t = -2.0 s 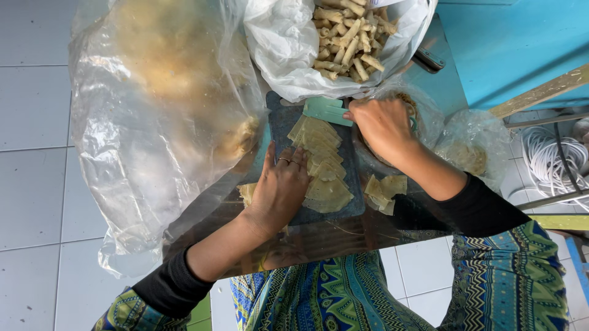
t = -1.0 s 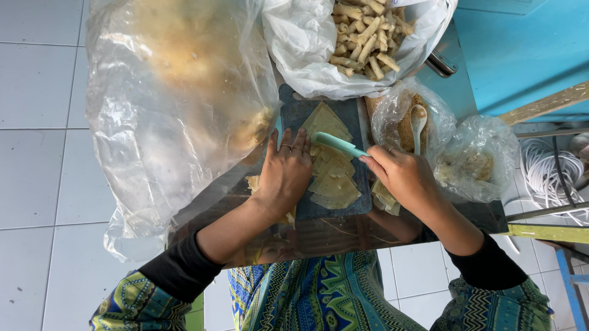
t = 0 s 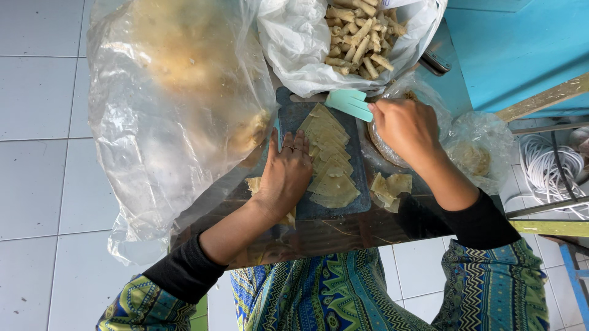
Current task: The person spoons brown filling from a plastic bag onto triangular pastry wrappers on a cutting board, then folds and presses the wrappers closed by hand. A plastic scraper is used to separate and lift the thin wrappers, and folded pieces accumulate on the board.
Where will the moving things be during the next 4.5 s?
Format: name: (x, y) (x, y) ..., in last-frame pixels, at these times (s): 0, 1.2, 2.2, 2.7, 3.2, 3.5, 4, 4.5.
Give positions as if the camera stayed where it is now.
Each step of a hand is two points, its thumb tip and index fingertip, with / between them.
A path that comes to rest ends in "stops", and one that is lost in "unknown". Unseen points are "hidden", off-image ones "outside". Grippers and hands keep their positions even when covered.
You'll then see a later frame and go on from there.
mint green plastic spatula: (361, 109) (344, 104) (346, 138) (346, 112) (351, 106) (353, 113) (359, 107) (350, 99)
left hand: (300, 162)/(303, 137) (302, 153)/(303, 130) (295, 154)/(297, 133) (299, 154)/(299, 133) (295, 154)/(297, 134) (296, 155)/(298, 135) (298, 153)/(300, 132) (306, 151)/(303, 131)
right hand: (369, 110)/(377, 118) (351, 109)/(368, 116) (357, 142)/(361, 134) (356, 114)/(362, 114) (361, 111)/(370, 116) (363, 113)/(369, 116) (368, 106)/(373, 115) (359, 104)/(363, 99)

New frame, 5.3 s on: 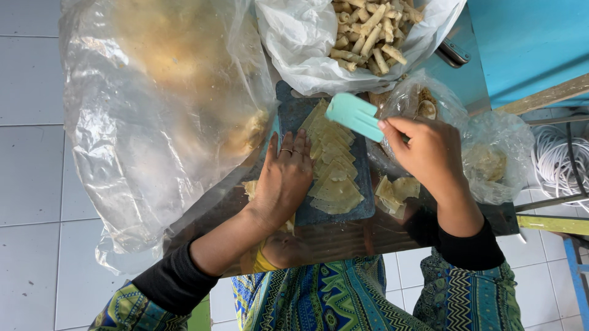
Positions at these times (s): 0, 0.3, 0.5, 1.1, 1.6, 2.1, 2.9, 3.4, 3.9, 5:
mint green plastic spatula: (368, 123) (375, 127) (383, 129) (386, 146) (381, 148) (385, 135) (398, 122) (414, 176) (441, 163) (425, 151)
left hand: (308, 163)/(303, 140) (311, 162)/(307, 139) (313, 163)/(309, 138) (318, 164)/(317, 138) (338, 168)/(318, 135) (335, 168)/(316, 135) (333, 165)/(315, 132) (344, 182)/(320, 132) (341, 183)/(320, 131) (346, 186)/(324, 125)
right hand: (380, 124)/(387, 125) (385, 131)/(395, 135) (393, 132)/(400, 133) (398, 158)/(404, 148) (389, 160)/(397, 149) (394, 139)/(396, 134) (406, 130)/(412, 125) (425, 175)/(425, 172) (454, 165)/(460, 167) (435, 158)/(434, 147)

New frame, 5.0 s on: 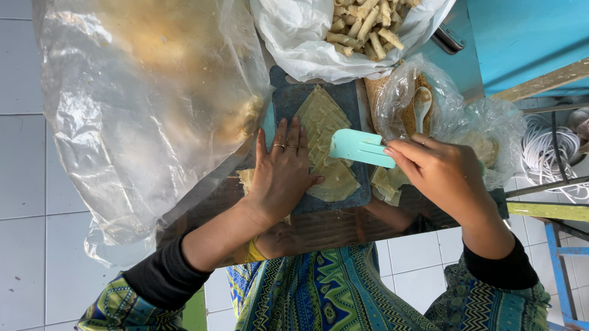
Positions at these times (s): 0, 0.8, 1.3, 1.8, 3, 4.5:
mint green plastic spatula: (379, 152) (392, 161) (409, 158) (400, 165) (540, 173) (540, 173)
white plastic spoon: (421, 110) (421, 110) (421, 110) (421, 110) (421, 110) (417, 182)
left hand: (322, 180)/(301, 127) (321, 180)/(301, 128) (323, 180)/(303, 127) (324, 180)/(305, 127) (343, 198)/(335, 173) (366, 192)/(357, 189)
right hand: (391, 156)/(390, 147) (405, 163)/(407, 157) (424, 165)/(428, 155) (412, 174)/(418, 168) (446, 143)/(466, 128) (435, 188)/(429, 178)

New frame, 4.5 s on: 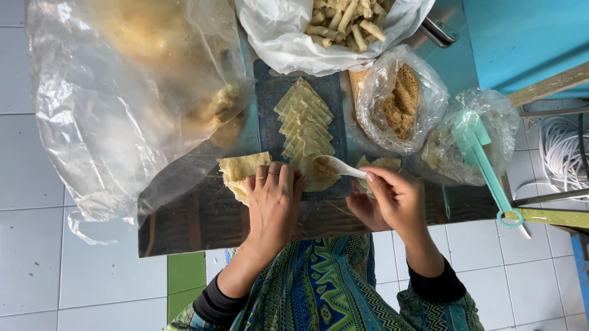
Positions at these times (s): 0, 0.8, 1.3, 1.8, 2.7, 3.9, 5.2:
white plastic spoon: (342, 168) (400, 136) (415, 108) stops
thin pastry wrapper: (318, 175) (316, 172) (312, 170) (312, 171) (313, 170) (307, 155) (323, 144)
left hand: (303, 178)/(295, 174) (296, 182)/(287, 155) (293, 187)/(292, 167) (283, 198)/(295, 174) (288, 166)/(286, 159) (289, 138)/(282, 128) (285, 152)/(278, 110)
right hand: (369, 176)/(363, 168) (423, 155)/(423, 153) (320, 182)/(334, 174) (312, 188)/(318, 171) (317, 168)/(318, 161) (319, 153)/(310, 142) (320, 135)/(316, 124)

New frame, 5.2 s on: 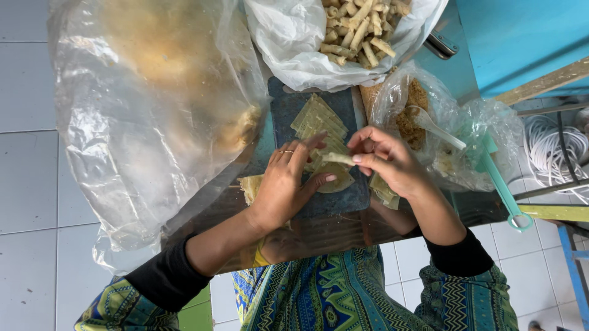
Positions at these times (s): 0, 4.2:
white plastic bag of rolled pastries: (344, 37) outside
left hand: (330, 180)/(324, 141) (304, 26)/outside
right hand: (356, 160)/(351, 148) outside

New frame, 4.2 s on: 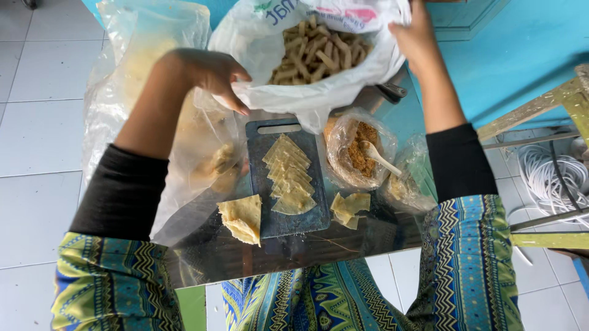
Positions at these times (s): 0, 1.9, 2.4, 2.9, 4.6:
white plastic bag of rolled pastries: (313, 57) (316, 3) (310, 40) (316, 51) (321, 61)
left hand: (249, 102)/(249, 58) (218, 9)/outside unknown

